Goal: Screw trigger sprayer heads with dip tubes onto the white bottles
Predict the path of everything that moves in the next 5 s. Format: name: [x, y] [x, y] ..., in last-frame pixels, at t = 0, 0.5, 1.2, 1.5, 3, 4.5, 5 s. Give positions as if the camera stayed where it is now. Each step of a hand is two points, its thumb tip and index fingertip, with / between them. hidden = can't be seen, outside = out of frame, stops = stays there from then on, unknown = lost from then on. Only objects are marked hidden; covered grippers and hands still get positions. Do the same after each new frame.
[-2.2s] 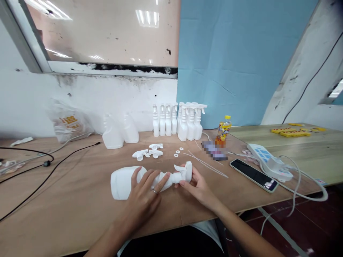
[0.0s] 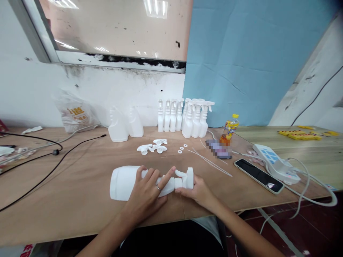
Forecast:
white plastic bottle: [137, 183] [135, 185] [170, 172] [173, 161] [180, 127] stops
white trigger sprayer head: [188, 178] [187, 181] [218, 147] [212, 136] [182, 104] stops
white trigger sprayer head: [160, 142] [160, 142] [160, 142] [160, 142] [159, 143] [172, 186] [172, 186]
small white ring gasket: [180, 151] [180, 151] [180, 151] hidden hidden [176, 173] [170, 179]
left hand: [163, 188]/[174, 169] [164, 188]/[172, 176] [156, 183]/[159, 167] [161, 187]/[170, 177] [171, 199]/[175, 185] [168, 192]/[169, 175] [168, 190]/[170, 185]
right hand: [176, 190]/[177, 180] [176, 192]/[178, 184] [209, 155]/[205, 152] [173, 173]/[178, 156] [163, 144]/[161, 143] [174, 172]/[175, 172] [173, 193]/[169, 184]

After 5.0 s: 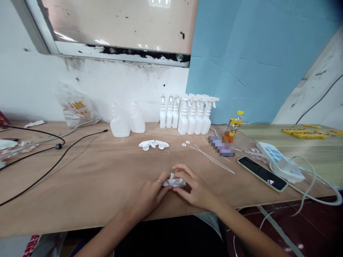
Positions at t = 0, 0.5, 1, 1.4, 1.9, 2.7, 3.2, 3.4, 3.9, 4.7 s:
white plastic bottle: [120, 125] [120, 125] [120, 125] [120, 125] [120, 125] [120, 125] [120, 125] [120, 125] [120, 119] [131, 139]
white trigger sprayer head: [175, 182] [176, 184] [176, 184] [176, 185] [177, 185] [175, 186] [169, 174] [180, 168] [212, 152] [224, 149]
thin translucent dip tube: [212, 159] [212, 159] [205, 155] [190, 154] [189, 151] [175, 152] [174, 143] [164, 124] [181, 147] [183, 135]
left hand: [170, 186]/[172, 180] [170, 188]/[173, 185] [170, 187]/[173, 181] [170, 189]/[175, 179] [172, 188]/[178, 174] [172, 189]/[178, 178] [167, 179]/[165, 172] [162, 168]/[160, 155] [131, 123]/[112, 119] [129, 147]/[128, 132]
right hand: [176, 188]/[172, 179] [178, 188]/[173, 176] [218, 159]/[216, 163] [186, 159]/[187, 161] [181, 165]/[180, 167] [172, 176]/[178, 182] [170, 185]/[172, 172] [179, 174]/[182, 162] [207, 152]/[207, 146] [218, 147]/[219, 140]

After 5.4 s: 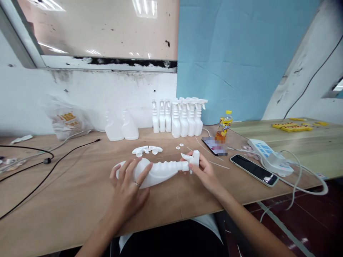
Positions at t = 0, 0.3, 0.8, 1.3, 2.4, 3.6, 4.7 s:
white plastic bottle: [146, 173] [143, 177] [140, 177] [141, 178] [142, 180] [141, 179] [131, 186]
white trigger sprayer head: [193, 161] [186, 164] [183, 167] [183, 168] [184, 166] [182, 166] [178, 173]
left hand: [145, 182]/[152, 165] [144, 186]/[152, 170] [143, 186]/[153, 171] [143, 186]/[154, 171] [144, 188]/[155, 173] [143, 188]/[154, 172] [160, 186]/[170, 167]
right hand: [188, 163]/[187, 157] [185, 166]/[184, 160] [179, 176]/[181, 160] [177, 178]/[182, 157] [179, 170]/[180, 162] [177, 173]/[180, 162] [172, 181]/[177, 168]

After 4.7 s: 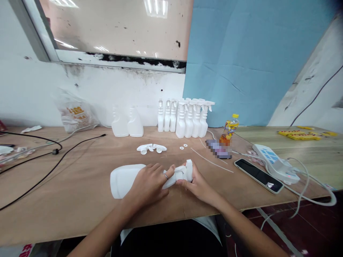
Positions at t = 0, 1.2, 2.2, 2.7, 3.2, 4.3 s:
white plastic bottle: [138, 181] [158, 130] [175, 127] stops
white trigger sprayer head: [187, 171] [146, 99] [177, 103] stops
white trigger sprayer head: [160, 148] [160, 148] [161, 149] [161, 150] [172, 175] [173, 187]
small white ring gasket: [182, 148] [182, 148] [180, 150] [181, 157] [186, 171] hidden
left hand: [164, 184]/[174, 166] [157, 129]/[153, 122] [177, 125]/[173, 122] [162, 154]/[161, 151] [168, 184]/[176, 174] [169, 198]/[176, 184]
right hand: [177, 180]/[181, 168] [185, 151]/[182, 148] [179, 158]/[176, 153] [180, 157]/[178, 157] [187, 172]/[182, 173] [177, 194]/[172, 188]

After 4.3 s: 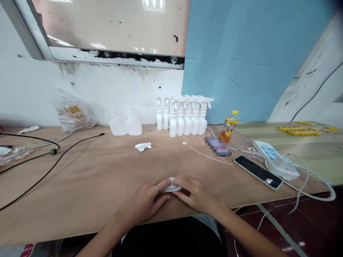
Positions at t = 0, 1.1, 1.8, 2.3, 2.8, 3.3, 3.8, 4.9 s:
white plastic bottle: [134, 124] [134, 124] [134, 124] [134, 124] [134, 124] [134, 124] [134, 124] [134, 152]
white trigger sprayer head: [171, 186] [172, 186] [171, 187] [171, 187] [170, 188] [173, 187] [191, 178] [239, 151]
thin translucent dip tube: [210, 157] [197, 154] [189, 165] [189, 157] [162, 159] [161, 145] [182, 149] [191, 153]
left hand: [168, 196]/[175, 182] [165, 192]/[171, 179] [166, 193]/[173, 179] [167, 194]/[174, 179] [166, 194]/[173, 182] [173, 183]/[172, 179] [141, 116]/[123, 106] [134, 160]/[142, 144]
right hand: [176, 191]/[171, 186] [198, 158]/[197, 160] [176, 173]/[172, 178] [176, 172]/[172, 177] [169, 182]/[177, 186] [183, 182]/[167, 177] [196, 181]/[190, 169] [238, 155]/[228, 153]

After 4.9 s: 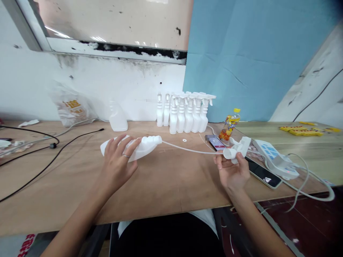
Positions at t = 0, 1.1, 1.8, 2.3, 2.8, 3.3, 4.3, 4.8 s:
white plastic bottle: [133, 148] [148, 176] [147, 176] [147, 176] [147, 176] [139, 179] [162, 139] [164, 122]
white trigger sprayer head: [239, 149] [193, 165] [193, 166] [193, 165] [194, 168] [192, 172] [184, 107] [166, 98]
left hand: [133, 156]/[141, 140] [161, 183]/[170, 167] [160, 183]/[170, 167] [160, 183]/[170, 167] [159, 185]/[169, 170] [171, 182]/[175, 168] [159, 147]/[155, 143] [167, 128]/[163, 126]
right hand: [238, 154]/[228, 151] [186, 169]/[188, 161] [185, 173]/[190, 159] [184, 177]/[185, 165] [182, 173]/[187, 174] [178, 179]/[181, 177] [189, 134]/[188, 128] [180, 147]/[182, 140]

